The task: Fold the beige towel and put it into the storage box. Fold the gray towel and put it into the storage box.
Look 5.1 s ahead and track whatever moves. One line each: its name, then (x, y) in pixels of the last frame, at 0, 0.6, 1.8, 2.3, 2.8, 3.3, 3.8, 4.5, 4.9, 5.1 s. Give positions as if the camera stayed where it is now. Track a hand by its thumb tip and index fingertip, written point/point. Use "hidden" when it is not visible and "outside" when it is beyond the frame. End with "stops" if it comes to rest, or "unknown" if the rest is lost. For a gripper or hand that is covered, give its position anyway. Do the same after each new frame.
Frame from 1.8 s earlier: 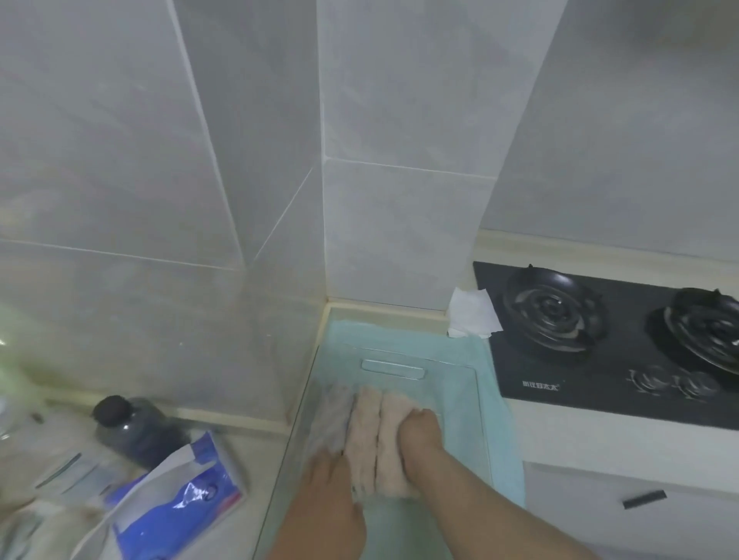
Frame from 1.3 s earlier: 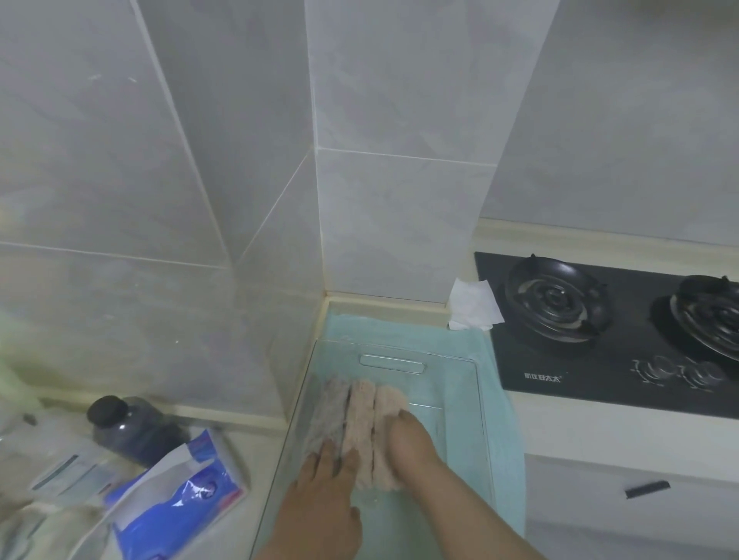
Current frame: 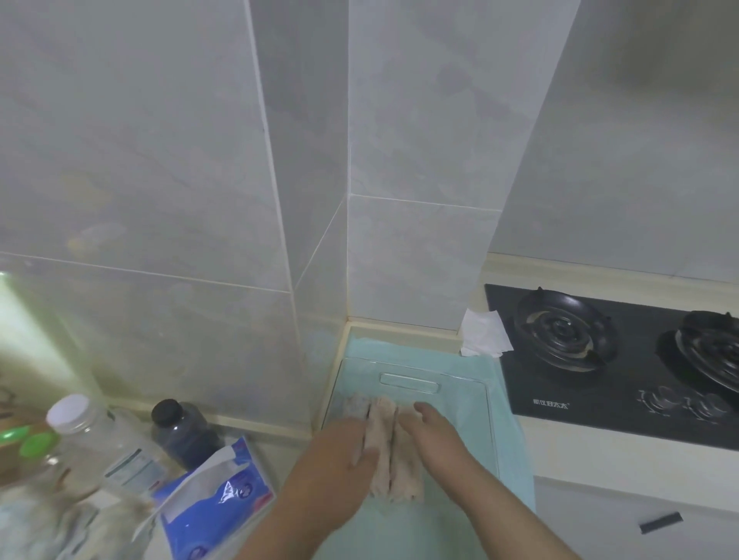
beige towel: (405, 454) (448, 505) hidden hidden hidden hidden hidden hidden hidden hidden
left hand: (371, 437)/(372, 412) (344, 450)/(332, 415) unknown
right hand: (400, 413)/(408, 402) (446, 414)/(432, 381) unknown

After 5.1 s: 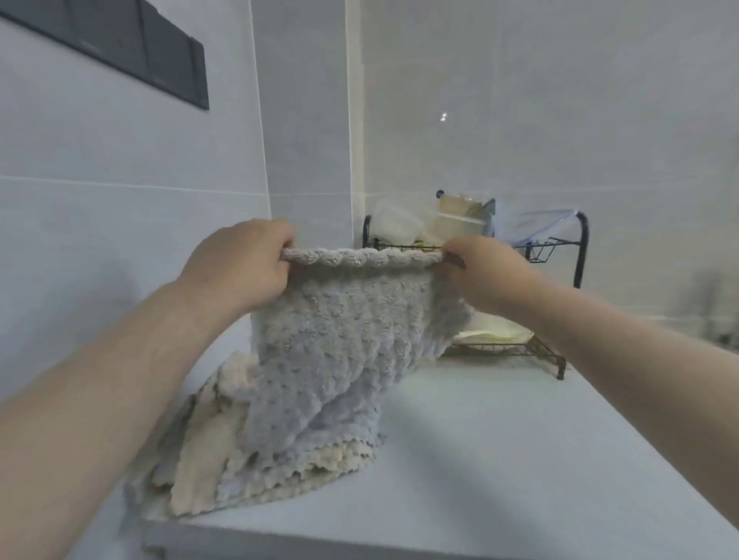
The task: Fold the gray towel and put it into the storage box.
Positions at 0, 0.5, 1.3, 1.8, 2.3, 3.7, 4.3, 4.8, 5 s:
gray textured towel: (346, 335) (514, 324) (520, 467) (515, 453) (498, 452) (529, 486) (520, 475) (557, 473) (550, 477)
left hand: (275, 250)/(281, 253) (399, 255)/(409, 255) (465, 463)/(460, 443) (472, 438)/(454, 407) (424, 378)/(429, 381) (444, 449)/(435, 453) (501, 496)/(461, 422) (567, 510)/(528, 429) (519, 471)/(489, 415)
right hand: (443, 261)/(450, 274) (607, 249)/(601, 253) (607, 465)/(586, 446) (566, 441)/(561, 438) (555, 385)/(550, 385) (629, 465)/(626, 473) (594, 454)/(611, 471) (643, 456)/(643, 426) (651, 456)/(659, 436)

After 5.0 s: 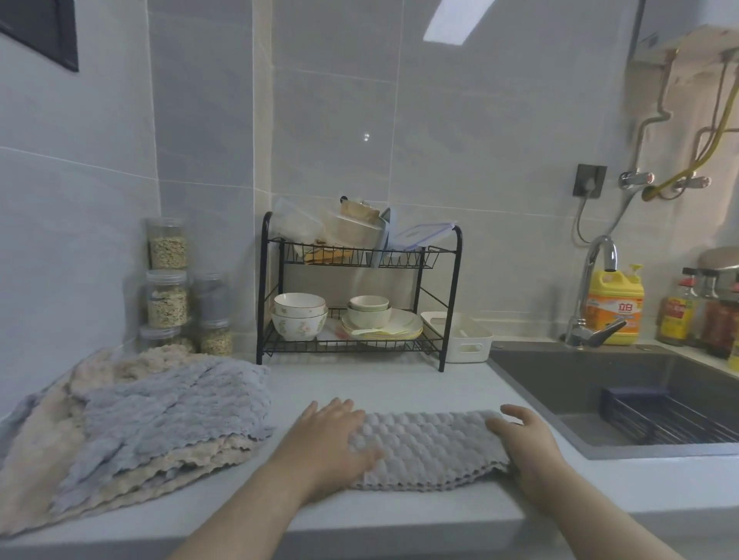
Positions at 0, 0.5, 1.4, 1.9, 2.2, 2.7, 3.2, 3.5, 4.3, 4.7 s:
gray textured towel: (410, 449) (377, 445) (350, 441) (361, 442) (367, 458) (385, 406) (389, 413) (391, 413) (390, 427) (388, 426)
left hand: (384, 447)/(366, 402) (295, 445)/(295, 455) (324, 415)/(331, 389) (354, 442)/(333, 406) (376, 416)/(372, 409) (365, 405)/(367, 390) (358, 418)/(363, 399) (353, 424)/(364, 398) (370, 439)/(365, 383) (359, 447)/(363, 412)
right hand: (487, 424)/(496, 408) (408, 365)/(407, 343) (375, 418)/(372, 409) (376, 439)/(400, 410) (405, 451)/(393, 387) (408, 425)/(403, 402) (418, 423)/(410, 404) (421, 430)/(413, 402) (418, 440)/(417, 390) (424, 447)/(419, 401)

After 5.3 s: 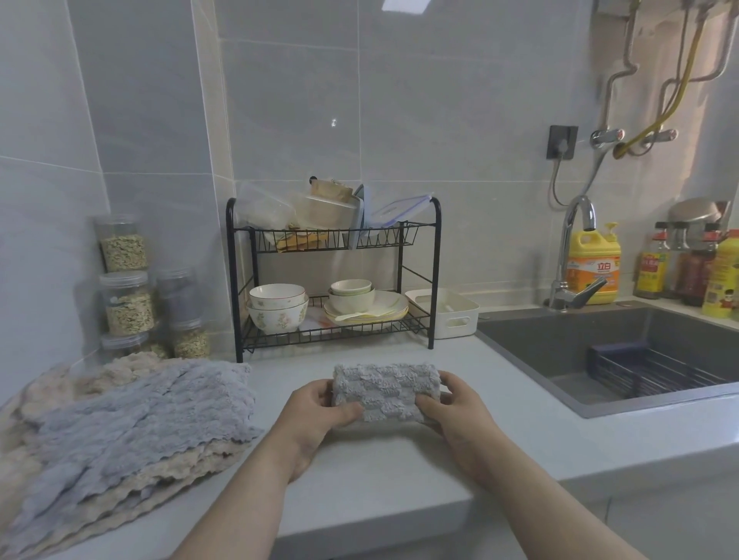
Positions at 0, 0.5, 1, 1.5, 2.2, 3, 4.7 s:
gray textured towel: (386, 393) (382, 395) (385, 394) (395, 347) outside outside outside
left hand: (361, 414)/(356, 396) (350, 402)/(348, 385) (361, 409)/(351, 386) (360, 358)/(351, 342) outside outside outside
right hand: (417, 402)/(417, 380) (417, 405)/(417, 385) (419, 406)/(420, 386) (430, 360)/(426, 354) outside unknown

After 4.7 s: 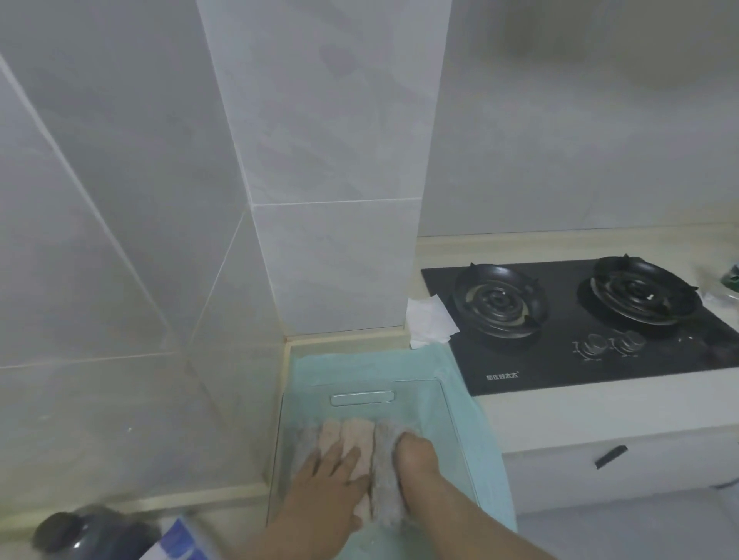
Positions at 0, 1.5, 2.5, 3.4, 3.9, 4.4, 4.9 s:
gray textured towel: (388, 471) (382, 451) (406, 474) (406, 474) (406, 474) hidden hidden
left hand: (363, 506)/(374, 456) (369, 516)/(362, 445) (290, 406)/(309, 411) outside unknown
right hand: (409, 442)/(402, 447) (387, 439)/(379, 447) (458, 388)/(425, 408) outside unknown

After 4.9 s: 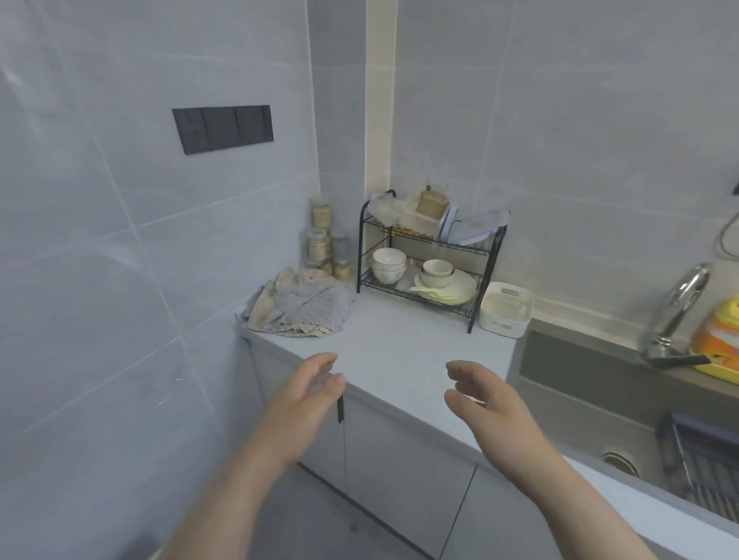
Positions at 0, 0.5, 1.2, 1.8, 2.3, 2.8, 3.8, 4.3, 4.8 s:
gray textured towel: (309, 305) (309, 305) (309, 305) (308, 303) (305, 301) (290, 302) (370, 360) (369, 351) (365, 355)
left hand: (347, 372)/(342, 352) (347, 272)/(343, 267) (302, 244)/(304, 243) (302, 287)/(302, 287) (300, 286)/(297, 285) (291, 275)/(290, 276) (364, 321)/(368, 317) stops
right hand: (448, 390)/(443, 361) (416, 280)/(412, 268) (349, 256)/(349, 252) (343, 289)/(341, 289) (343, 282)/(344, 284) (341, 284)/(341, 284) (432, 347)/(435, 353) (422, 344)/(419, 344) (417, 367)/(416, 366)

